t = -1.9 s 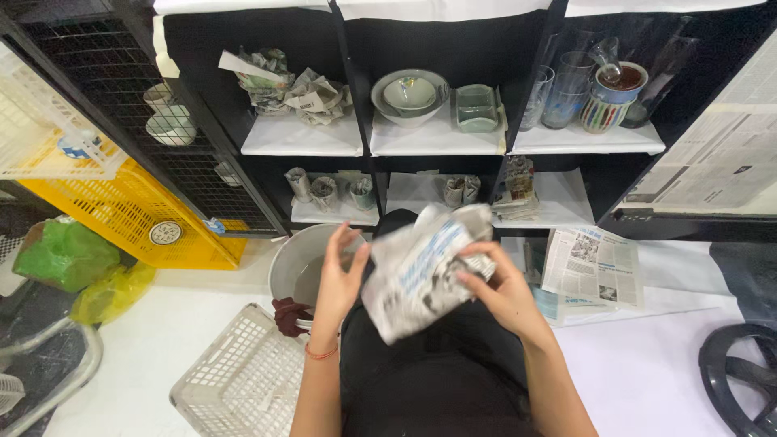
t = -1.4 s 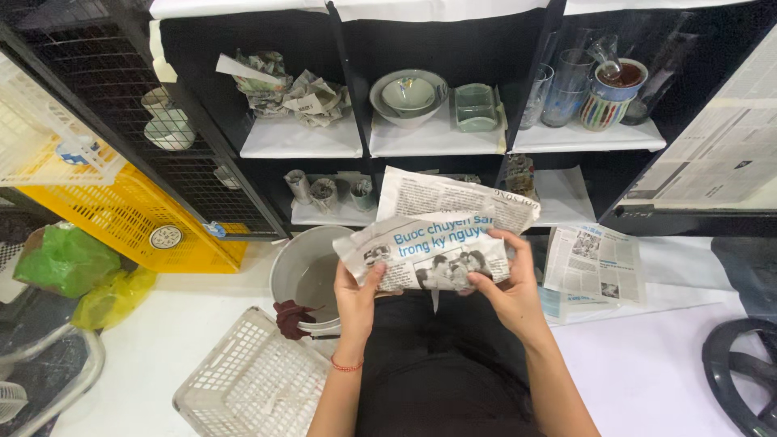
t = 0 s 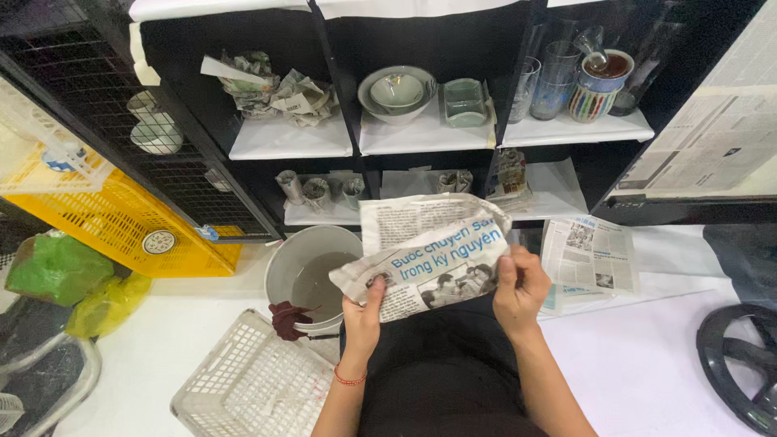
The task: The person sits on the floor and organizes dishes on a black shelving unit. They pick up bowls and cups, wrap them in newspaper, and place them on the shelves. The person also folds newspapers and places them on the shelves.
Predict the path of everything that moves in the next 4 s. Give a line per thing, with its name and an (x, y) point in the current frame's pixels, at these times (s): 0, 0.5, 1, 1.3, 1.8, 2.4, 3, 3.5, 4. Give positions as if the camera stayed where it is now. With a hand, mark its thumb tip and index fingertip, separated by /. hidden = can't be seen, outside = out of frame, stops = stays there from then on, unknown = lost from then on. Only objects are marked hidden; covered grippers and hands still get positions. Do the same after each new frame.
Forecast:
newspaper sheet with large blue headline: (431, 255) (410, 254) (395, 266) (397, 286) (389, 275) (419, 266) (432, 258) (439, 285) (451, 305)
left hand: (380, 282)/(382, 269) (357, 273)/(364, 264) (351, 272)/(357, 266) (351, 275)/(356, 265) (330, 288)/(330, 274) (383, 303)/(378, 280) (380, 283)/(383, 278) (389, 277)/(336, 236) (422, 276)/(422, 285)
right hand: (505, 258)/(505, 266) (480, 260)/(490, 268) (461, 318)/(454, 306) (455, 338)/(452, 328) (462, 298)/(462, 289) (494, 267)/(496, 275) (518, 265)/(522, 264) (459, 292)/(452, 259) (489, 290)/(490, 307)

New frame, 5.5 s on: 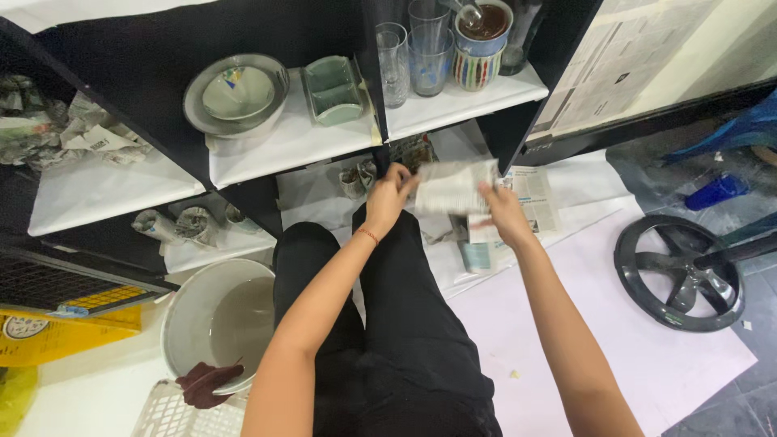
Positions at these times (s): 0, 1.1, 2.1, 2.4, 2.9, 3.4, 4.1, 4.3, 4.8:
newspaper sheet with large blue headline: (454, 188) (425, 167) (405, 177) stops
newspaper piece with small blue banner: (103, 131) (103, 131) (103, 131) (103, 131) (101, 114) (78, 167) (218, 230) (222, 237) (225, 230)
cream ceramic bowl: hidden hidden hidden hidden hidden hidden (228, 265) (234, 279) (257, 257)
left hand: (416, 179)/(404, 178) (428, 178)/(428, 153) (165, 212)/(167, 204) (104, 149)/(68, 111) (111, 144)/(107, 131) (108, 215)/(101, 204) (186, 316)/(84, 307) (190, 269)/(138, 241) (239, 252)/(218, 239)
right hand: (483, 186)/(475, 192) (427, 179)/(427, 177) (203, 256)/(183, 221) (144, 209)/(130, 173) (167, 193)/(159, 164) (145, 192)/(156, 164) (257, 246)/(269, 207) (267, 239)/(262, 214) (247, 251)/(265, 223)

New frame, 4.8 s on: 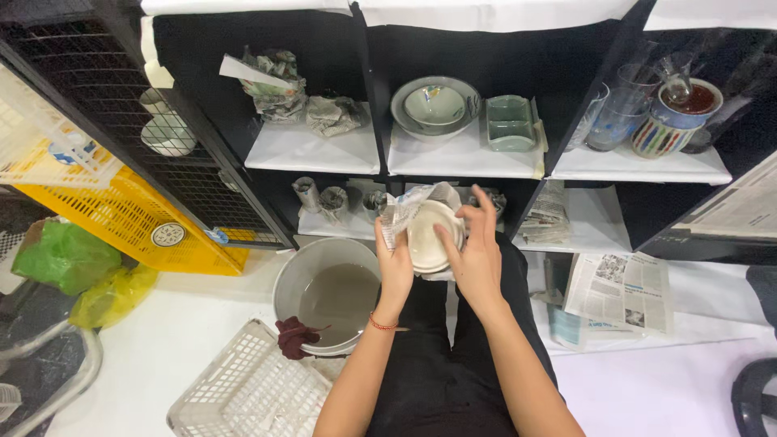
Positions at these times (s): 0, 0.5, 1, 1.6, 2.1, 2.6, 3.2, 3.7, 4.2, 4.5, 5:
newspaper piece with small blue banner: (413, 206) (442, 200) (400, 221) (427, 186) (422, 172) (417, 172) (424, 180) (412, 206) (436, 273) (447, 305) (456, 337)
cream ceramic bowl: (432, 237) (452, 238) (494, 179) (469, 159) (475, 157) (457, 137) (445, 136) (438, 134) stops
stack of grey-green bowls: (435, 107) (435, 107) (435, 107) (435, 107) (439, 94) (439, 90) (438, 97) stops
left hand: (400, 230)/(385, 214) (415, 202)/(416, 188) (423, 181)/(420, 194) (419, 125)/(427, 134) (419, 110)/(442, 124) (416, 109)/(441, 118) (420, 111)/(436, 125) (415, 205)/(424, 194) (399, 273)/(396, 243) (423, 274)/(407, 230) (419, 293)/(425, 298)
right hand: (439, 227)/(459, 211) (472, 221)/(469, 215) (515, 180)/(498, 189) (477, 162)/(482, 167) (492, 162)/(489, 159) (454, 141)/(454, 139) (453, 144)/(460, 130) (494, 243)/(494, 203) (489, 286)/(479, 244) (504, 282)/(499, 288) (500, 312)/(512, 316)

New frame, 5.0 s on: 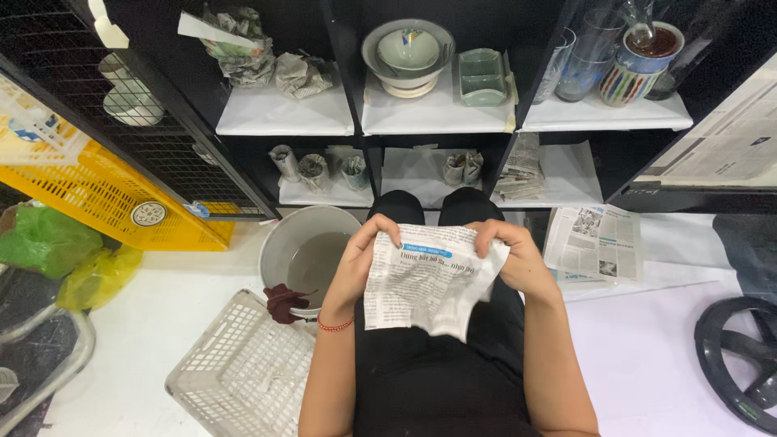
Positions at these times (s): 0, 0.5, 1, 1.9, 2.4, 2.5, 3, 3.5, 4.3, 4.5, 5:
newspaper piece with small blue banner: (427, 277) (432, 274) (412, 253) (423, 256) (427, 258) (426, 258) (426, 219) (427, 224) (452, 276) (453, 289) (471, 287)
left hand: (389, 236)/(395, 240) (401, 253)/(381, 208) (389, 235)/(358, 204) (398, 252)/(396, 227) (408, 261)/(399, 216) (410, 267)/(401, 220) (415, 242)/(403, 224) (421, 252)/(411, 228) (420, 265)/(440, 250) (427, 276)/(440, 270) (433, 285)/(439, 295)
right hand: (470, 253)/(482, 256) (464, 235)/(472, 212) (473, 244)/(450, 241) (456, 242)/(457, 226) (450, 257)/(450, 223) (450, 255)/(445, 235) (457, 234)/(480, 198) (460, 241)/(479, 204) (479, 271)/(468, 247) (496, 274)/(482, 273) (501, 273)/(507, 272)

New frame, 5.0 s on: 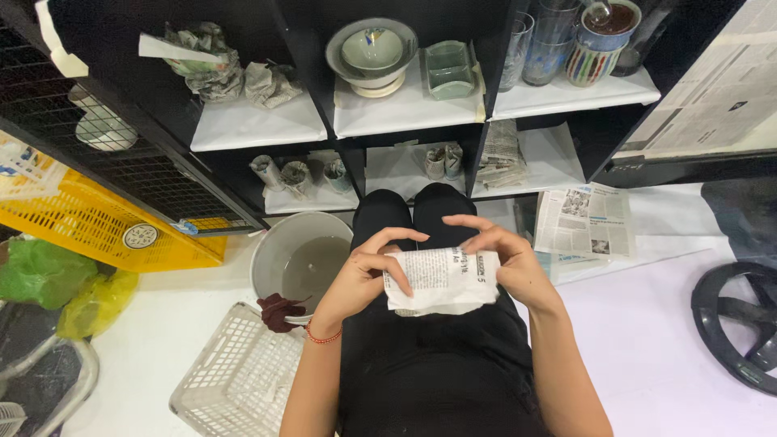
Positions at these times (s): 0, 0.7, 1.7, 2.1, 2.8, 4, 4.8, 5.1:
newspaper piece with small blue banner: (441, 280) (436, 253) (535, 175) (498, 147) (500, 154) (493, 159) stops
crumpled newspaper with blue lettering: (272, 85) (272, 85) (272, 85) (272, 85) (272, 85) (265, 87) (267, 166) (305, 186)
left hand: (403, 282)/(408, 291) (391, 228)/(413, 218) (500, 172)/(500, 156) (496, 178)/(492, 153) (504, 170)/(488, 144) (269, 103)/(241, 100) (281, 189)/(245, 164) (304, 206)/(276, 181)
right hand: (471, 263)/(476, 262) (474, 263)/(478, 271) (546, 185)/(544, 177) (490, 156)/(494, 140) (512, 166)/(516, 151) (296, 167)/(287, 145) (300, 172)/(289, 145) (330, 171)/(332, 159)

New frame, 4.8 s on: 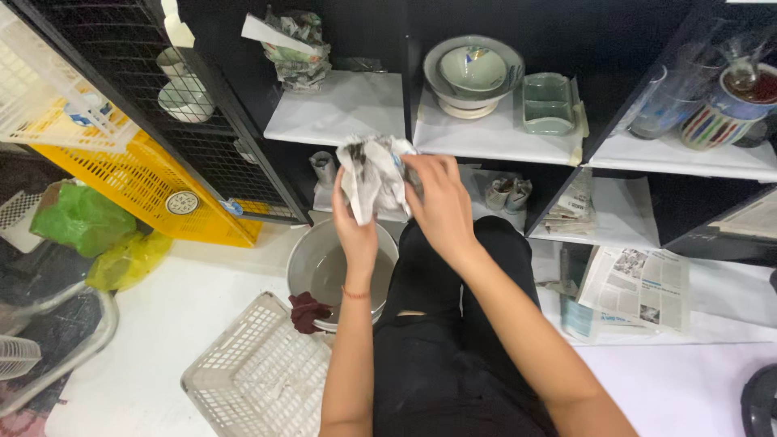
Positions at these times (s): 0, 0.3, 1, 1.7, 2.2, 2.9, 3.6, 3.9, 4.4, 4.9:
cream ceramic bowl: (467, 109) (467, 109) (467, 109) (467, 109) (467, 109) (475, 113) (479, 112) stops
stack of grey-green bowls: (474, 70) (474, 70) (474, 70) (474, 70) (474, 70) (483, 73) (489, 70) (493, 62) (482, 68) (486, 70)
crumpled newspaper with blue lettering: (375, 176) (409, 205) (448, 218) (420, 199) (405, 204) (429, 132) (424, 139) (428, 132) stops
small white dish: hidden hidden hidden (499, 231) (513, 146) (493, 138) (488, 133) (478, 122) (469, 122) (478, 118)
left hand: (372, 197)/(344, 165) (393, 221)/(372, 190) (413, 233)/(407, 213) (408, 206)/(404, 199) (438, 153)/(447, 158) (445, 74)/(462, 88) (438, 58)/(454, 75) (432, 64)/(447, 84) (432, 62)/(445, 85) (436, 65)/(446, 92)
right hand: (407, 189)/(405, 160) (442, 196)/(449, 184) (544, 247)/(555, 250) (523, 214)/(521, 211) (526, 154)/(524, 147) (507, 137)/(517, 138) (501, 132)/(505, 134) (495, 116)/(486, 119) (492, 103)/(487, 108) (503, 111)/(498, 96)

